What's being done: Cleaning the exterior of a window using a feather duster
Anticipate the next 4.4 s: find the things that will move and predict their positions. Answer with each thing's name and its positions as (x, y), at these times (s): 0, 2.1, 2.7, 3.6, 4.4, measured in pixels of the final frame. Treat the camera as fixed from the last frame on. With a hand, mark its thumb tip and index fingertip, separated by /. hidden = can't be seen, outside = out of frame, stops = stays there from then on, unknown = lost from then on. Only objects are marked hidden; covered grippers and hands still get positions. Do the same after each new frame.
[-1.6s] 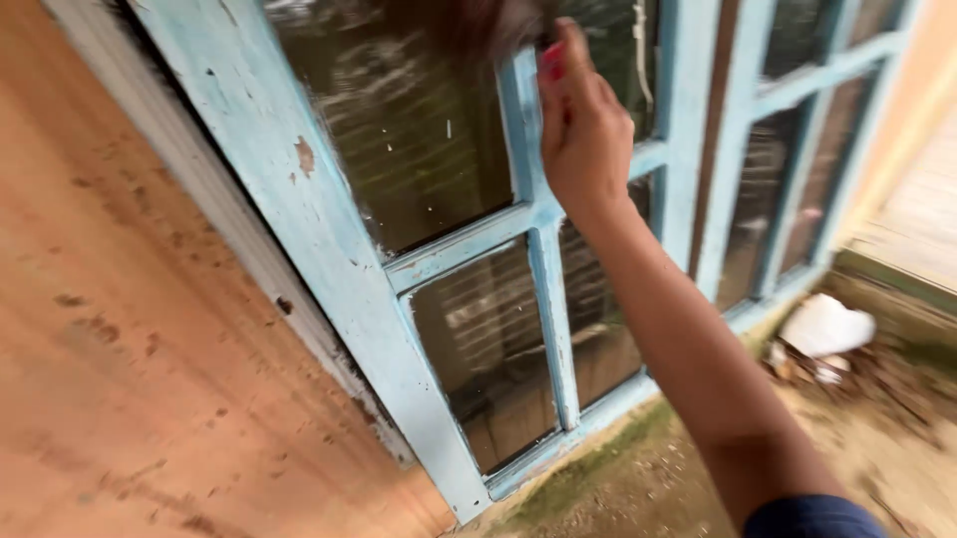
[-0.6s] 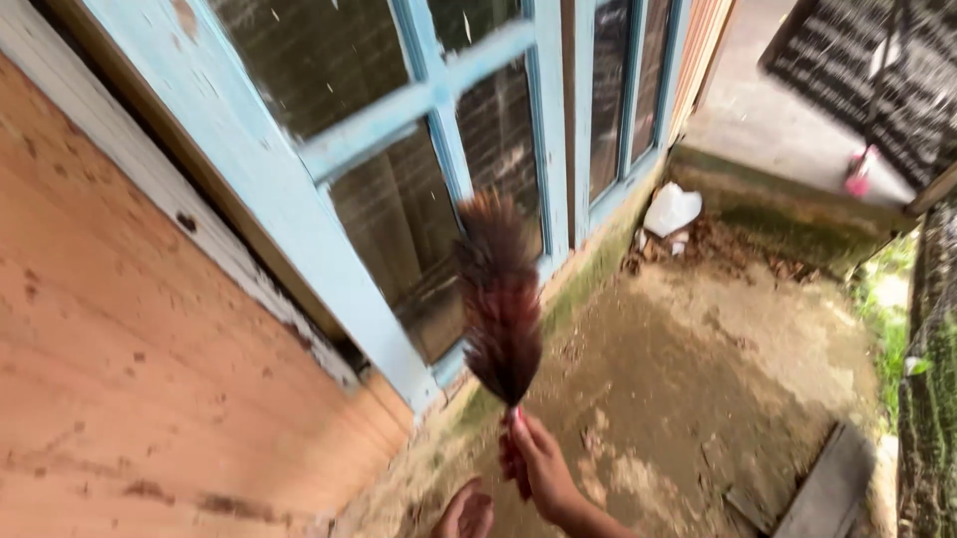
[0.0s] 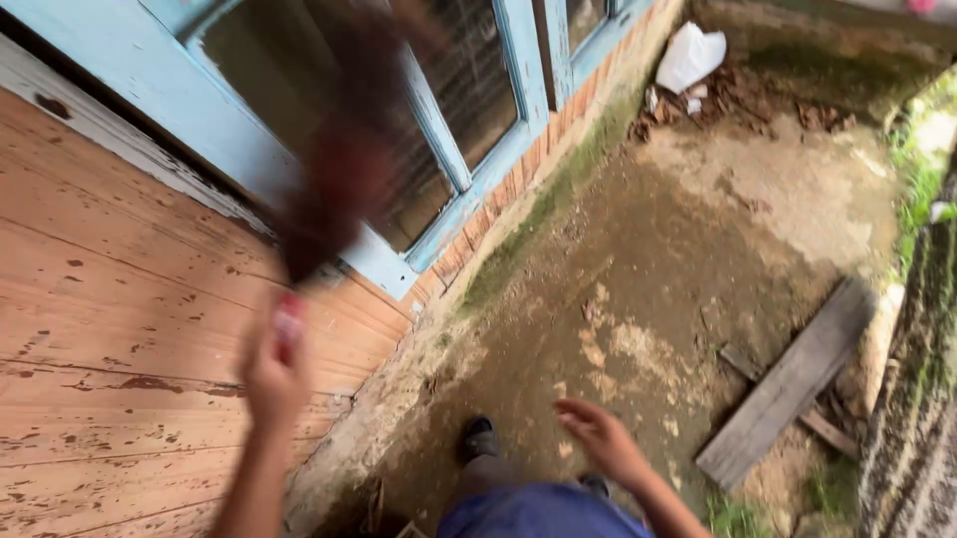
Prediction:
brown feather duster with red handle: (332, 191) outside (439, 96) (161, 42) hidden
left hand: (293, 325)/(269, 293) outside (378, 173)/(388, 128) (75, 216)/(56, 173) outside
right hand: (563, 419)/(553, 407) (600, 387)/(598, 379) (561, 376)/(559, 365) (558, 388)/(555, 380) (602, 400)/(600, 390)

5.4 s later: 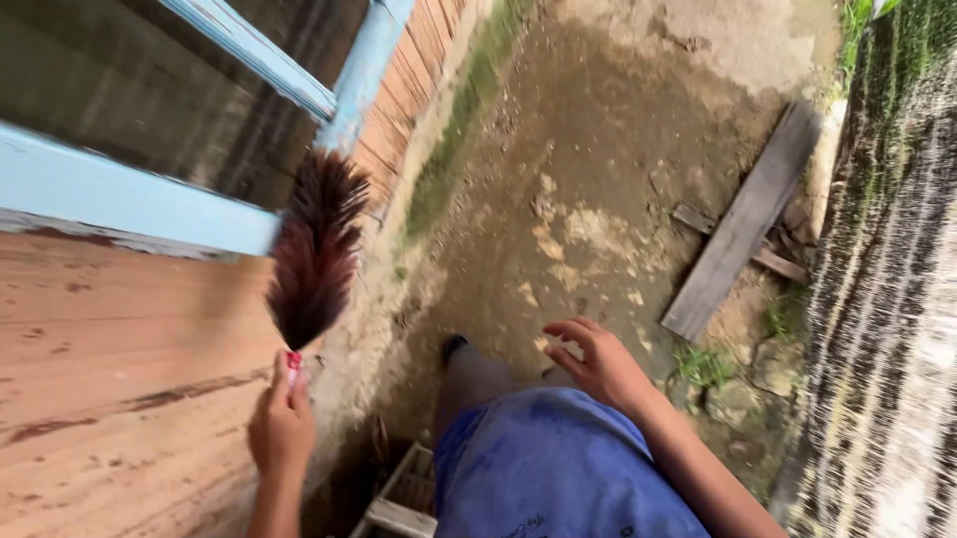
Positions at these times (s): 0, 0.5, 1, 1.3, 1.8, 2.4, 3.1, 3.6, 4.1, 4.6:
brown feather duster with red handle: (311, 276) (472, 216) outside outside outside outside outside outside outside outside
left hand: (302, 380)/(281, 351) (454, 304)/(465, 308) (489, 169)/(469, 132) (444, 177)/(423, 152) (457, 179)/(438, 158) (509, 68)/(484, 48) outside outside outside outside
right hand: (546, 349)/(542, 334) (502, 309)/(501, 295) (491, 116)/(491, 129) (480, 21)/(493, 57) outside outside outside outside outside outside

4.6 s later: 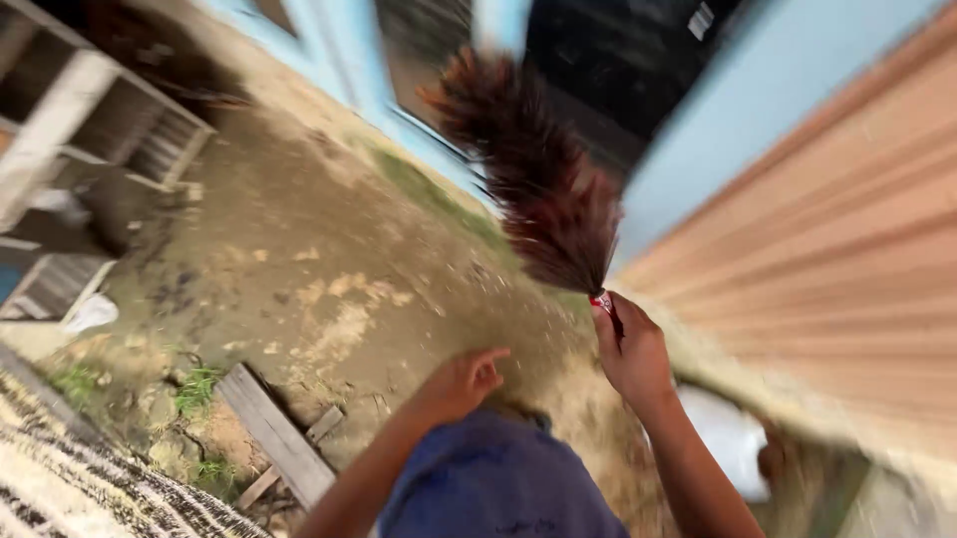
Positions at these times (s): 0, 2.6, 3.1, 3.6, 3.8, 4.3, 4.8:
brown feather duster with red handle: (547, 199) hidden hidden outside (539, 13) (547, 197) (504, 221)

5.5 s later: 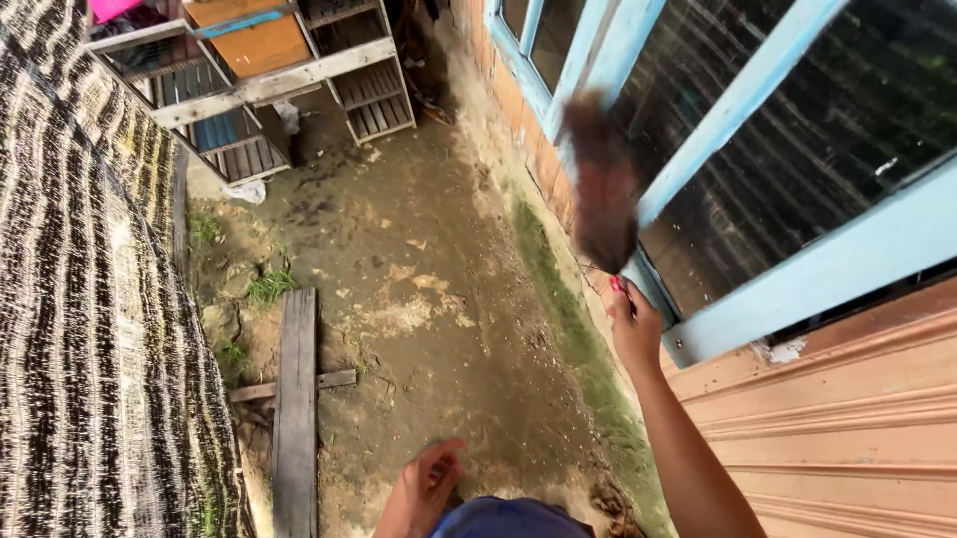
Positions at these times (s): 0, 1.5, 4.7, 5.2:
brown feather duster with red handle: (604, 202) (637, 321) outside outside
left hand: (459, 463)/(464, 445) (485, 455)/(498, 433) unknown
right hand: (621, 291)/(615, 281) (648, 426)/(650, 416) outside (832, 137)/(828, 113)

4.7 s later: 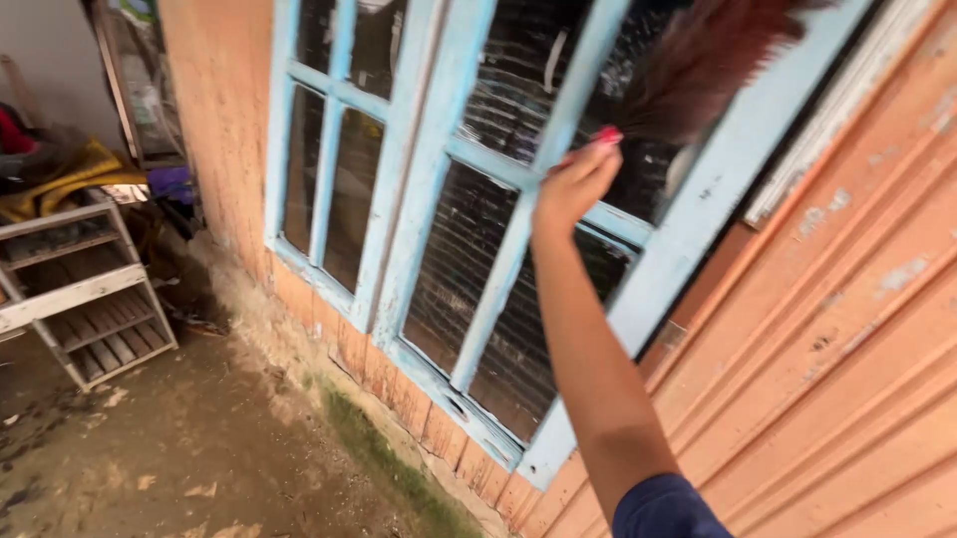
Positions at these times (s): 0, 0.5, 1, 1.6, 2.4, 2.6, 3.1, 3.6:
brown feather duster with red handle: (695, 67) (640, 195) (536, 297) (532, 480) (478, 444) (427, 444) (368, 445) (357, 245)
right hand: (604, 150)/(585, 146) (568, 290)/(558, 276) (531, 386)/(521, 379) outside (520, 527)/outside (483, 497)/(474, 509) (400, 469)/(409, 498) (358, 312)/(352, 313)

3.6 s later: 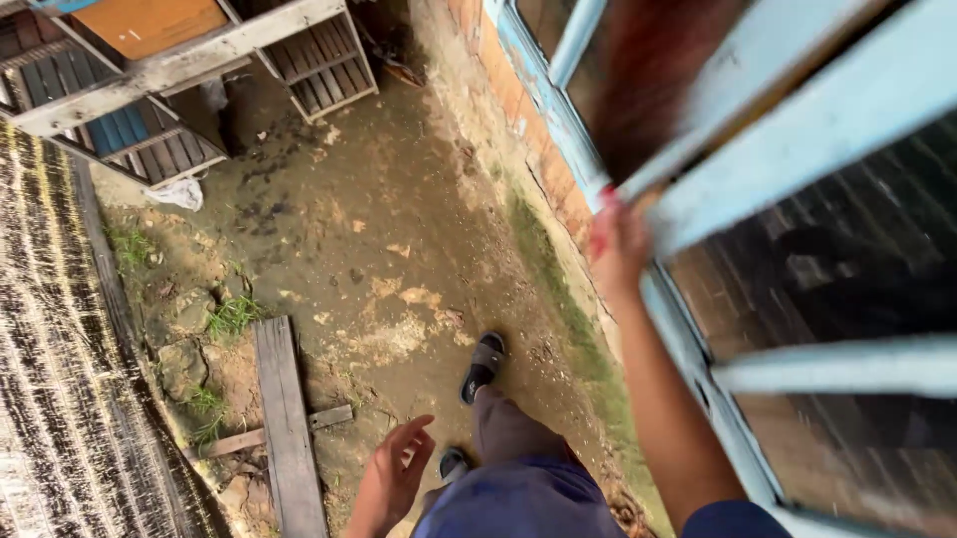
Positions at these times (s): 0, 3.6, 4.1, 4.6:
brown feather duster with red handle: (650, 82) hidden outside (390, 160)
right hand: (614, 206)/(601, 196) outside outside (336, 115)/(339, 107)

